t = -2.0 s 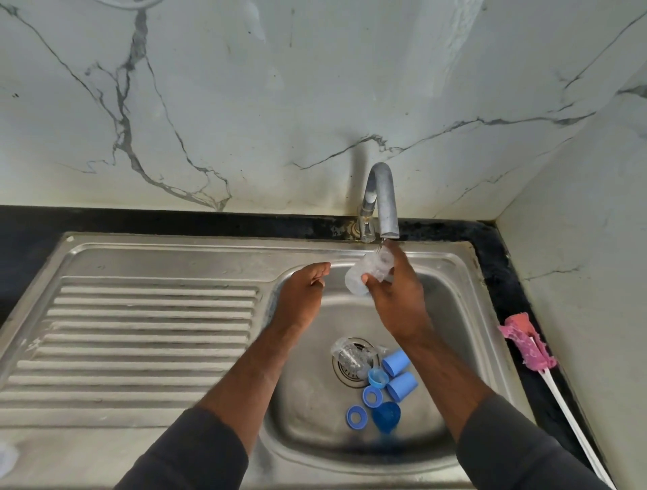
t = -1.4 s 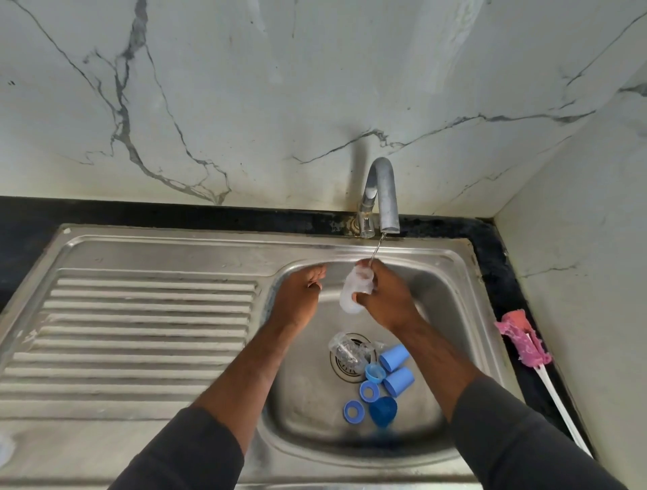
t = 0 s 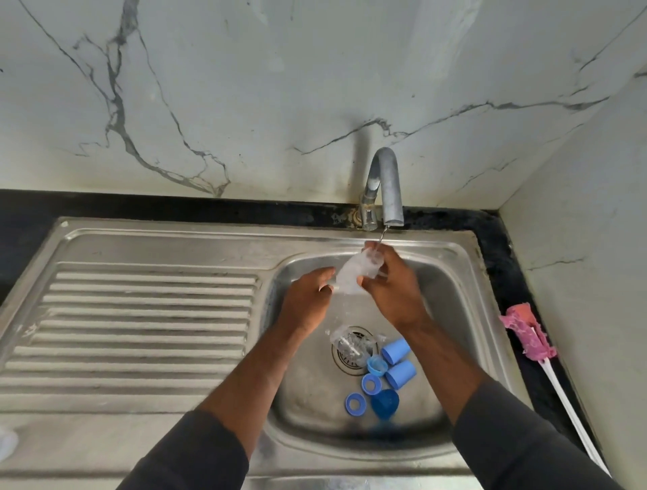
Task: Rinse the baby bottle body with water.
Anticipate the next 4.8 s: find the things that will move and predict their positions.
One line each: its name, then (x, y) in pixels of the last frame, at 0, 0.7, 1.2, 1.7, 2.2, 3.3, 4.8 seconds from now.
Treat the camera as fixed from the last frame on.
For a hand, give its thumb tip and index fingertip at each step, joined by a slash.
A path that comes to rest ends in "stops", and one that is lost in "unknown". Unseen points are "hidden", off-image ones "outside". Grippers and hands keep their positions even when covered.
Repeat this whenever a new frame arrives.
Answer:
clear baby bottle body: (358, 272) (362, 271) (338, 285) (316, 292) (305, 311) outside (54, 449)
left hand: (327, 290)/(335, 270) (321, 292)/(325, 267) (347, 297)/(330, 270) (331, 291)/(310, 265) (316, 315)/(307, 272) outside (329, 352)/(336, 348)
right hand: (360, 286)/(363, 253) (360, 284)/(366, 253) (353, 277)/(345, 281) (338, 293)/(329, 291) (309, 328)/(316, 289) (21, 489)/(13, 445) (362, 353)/(365, 345)

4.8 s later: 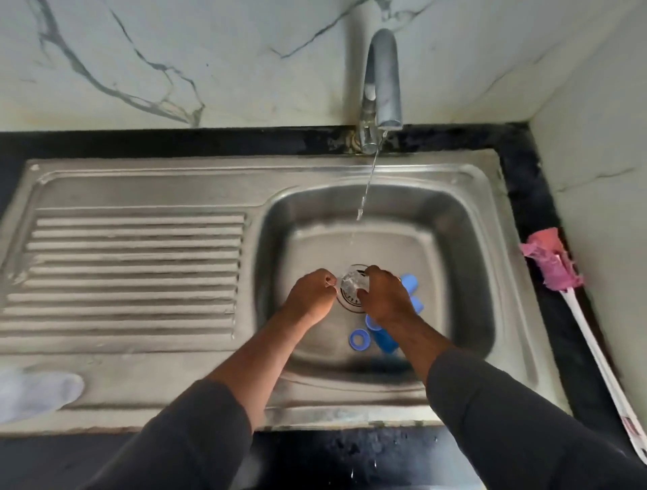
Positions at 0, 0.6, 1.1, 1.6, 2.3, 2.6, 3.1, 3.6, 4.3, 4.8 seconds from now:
clear baby bottle body: (354, 284) (349, 242) (366, 189) (353, 204) (373, 193) (366, 211) (366, 200) (366, 219) (364, 205) (364, 184)
left hand: (328, 290)/(336, 286) (318, 261)/(320, 251) (367, 198)/(359, 183) (345, 180)/(346, 183) (376, 196)/(369, 168) (356, 213)/(362, 193) (381, 194)/(376, 167) (376, 206)/(360, 195) (336, 197)/(344, 181) (313, 195)/(320, 198)
right hand: (364, 290)/(367, 282) (338, 250)/(353, 237) (353, 207)/(369, 178) (359, 197)/(361, 179) (404, 194)/(399, 185) (370, 184)/(366, 198) (373, 184)/(366, 174) (365, 197)/(357, 191) (355, 214)/(364, 180) (355, 202)/(372, 168)

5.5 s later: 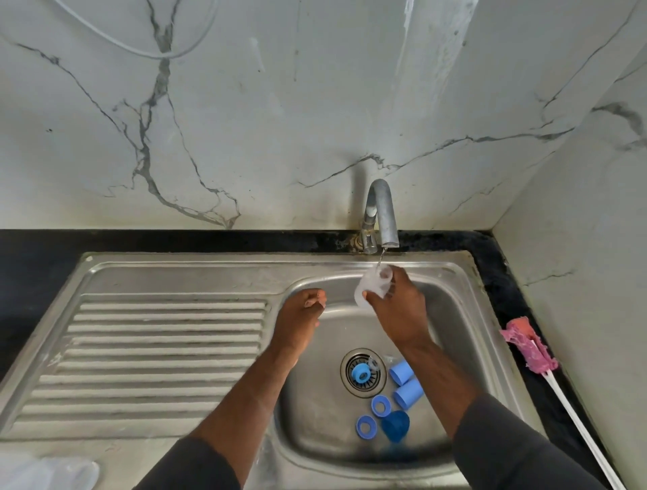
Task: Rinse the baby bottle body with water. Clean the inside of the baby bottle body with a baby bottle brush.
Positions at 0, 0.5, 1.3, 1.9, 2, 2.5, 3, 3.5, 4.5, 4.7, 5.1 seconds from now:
clear baby bottle body: (373, 286) (358, 332) (418, 362) (470, 372) (456, 367) (393, 334) (347, 336) (337, 333) (358, 330) (375, 323) (390, 316)
pink sponge bottle brush with white handle: (547, 373) (547, 373) (547, 373) (552, 381) (548, 374) (461, 349) (389, 360) (366, 371) (410, 361) (430, 342) (431, 357)
left hand: (325, 304)/(327, 303) (357, 314)/(358, 318) (428, 367)/(424, 356) (482, 378)/(474, 366) (467, 372)/(458, 360) (359, 307)/(405, 322) (300, 304)/(358, 313) (296, 302)/(343, 320) (319, 299)/(367, 312) (357, 293)/(386, 313) (386, 305)/(402, 311)
right hand: (365, 296)/(380, 273) (366, 316)/(360, 330) (430, 352)/(432, 334) (579, 419)/(574, 414) (575, 410)/(576, 410) (480, 378)/(476, 387) (402, 383)/(415, 400) (379, 392)/(395, 415) (425, 387)/(442, 410) (445, 369)/(459, 391) (452, 374)/(470, 393)

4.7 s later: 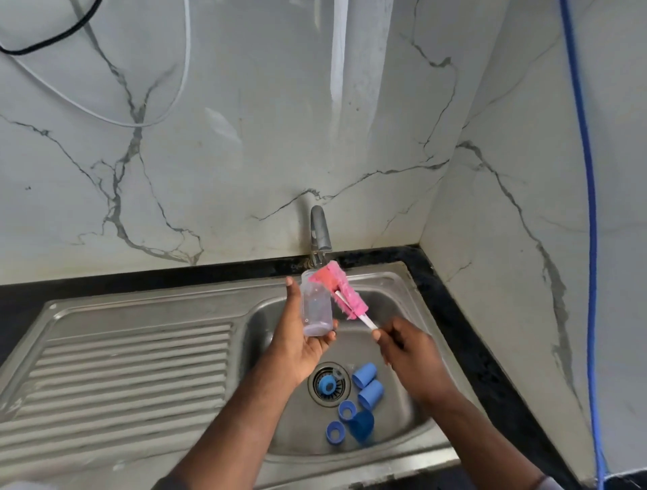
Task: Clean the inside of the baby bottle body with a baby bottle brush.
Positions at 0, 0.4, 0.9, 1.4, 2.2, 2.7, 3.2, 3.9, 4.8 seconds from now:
clear baby bottle body: (316, 304) (330, 300) (329, 297) (329, 301) (327, 302) (321, 295) (325, 293) (320, 314) (309, 291)
pink sponge bottle brush with white handle: (363, 317) (373, 326) (378, 315) (380, 312) (378, 316) (378, 314) (374, 332) (376, 318) (375, 322)
left hand: (299, 279)/(327, 299) (325, 291)/(339, 296) (326, 276)/(340, 288) (316, 280)/(334, 289) (315, 286)/(335, 291) (317, 270)/(332, 282) (312, 280)/(338, 291) (332, 311)/(317, 297) (322, 300)/(305, 279)
right hand: (374, 333)/(385, 347) (380, 336)/(394, 348) (380, 329)/(391, 341) (382, 328)/(394, 341) (381, 333)/(394, 346) (382, 333)/(396, 348) (378, 346)/(393, 358) (384, 335)/(385, 334) (383, 339)/(384, 337)

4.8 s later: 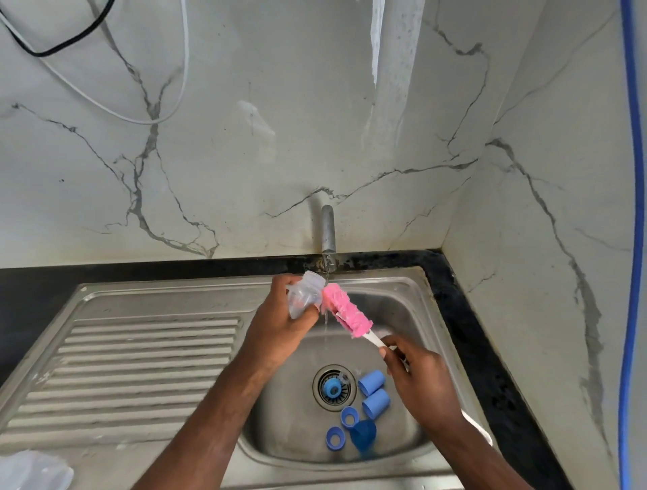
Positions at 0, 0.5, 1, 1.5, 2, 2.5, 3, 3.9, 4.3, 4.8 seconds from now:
clear baby bottle body: (305, 295) (311, 305) (322, 321) (314, 325) (302, 306) (298, 314) (306, 323) (290, 329) (287, 336) (273, 336)
pink sponge bottle brush with white handle: (368, 334) (367, 326) (364, 328) (365, 335) (374, 326) (351, 333) (346, 328) (354, 344) (364, 333) (365, 339)
left hand: (318, 305)/(303, 282) (317, 316)/(310, 284) (317, 314)/(319, 286) (308, 315)/(285, 283) (313, 329)/(293, 305) (303, 335)/(290, 305) (284, 351)/(289, 311) (286, 321)/(291, 309) (293, 333)/(288, 320) (278, 335)/(278, 319)
right hand: (381, 351)/(383, 349) (381, 343)/(381, 340) (380, 347)/(381, 346) (381, 351)/(382, 348) (392, 352)/(394, 346) (373, 354)/(379, 357) (365, 347)/(370, 349) (367, 357)/(373, 362) (374, 349)/(369, 337) (357, 351)/(345, 316)

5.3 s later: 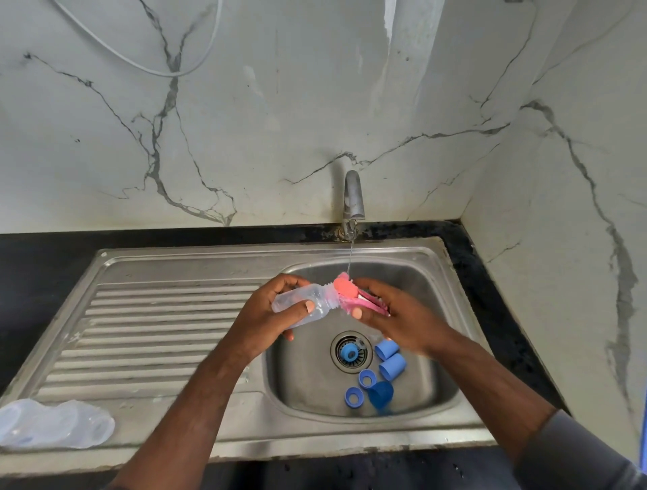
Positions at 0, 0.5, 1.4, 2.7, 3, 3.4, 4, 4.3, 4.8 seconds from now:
clear baby bottle body: (304, 304) (303, 306) (299, 288) (306, 274) (320, 261) (324, 264) (326, 264) (330, 262) (319, 262)
pink sponge bottle brush with white handle: (388, 312) (384, 305) (352, 308) (332, 295) (346, 282) (346, 288) (345, 288) (351, 283) (342, 285)
left hand: (312, 302)/(310, 288) (310, 302)/(310, 292) (302, 282)/(294, 267) (306, 234)/(304, 247) (294, 239)/(306, 247) (304, 225)/(337, 252) (314, 220)/(337, 253) (309, 237)/(329, 247) (302, 224)/(324, 246)
right hand: (349, 312)/(343, 285) (340, 305)/(337, 293) (354, 325)/(376, 316) (365, 309)/(356, 317) (379, 298)/(370, 306) (380, 308)/(367, 321) (380, 306)/(364, 319) (382, 302)/(366, 313) (370, 300)/(359, 319)

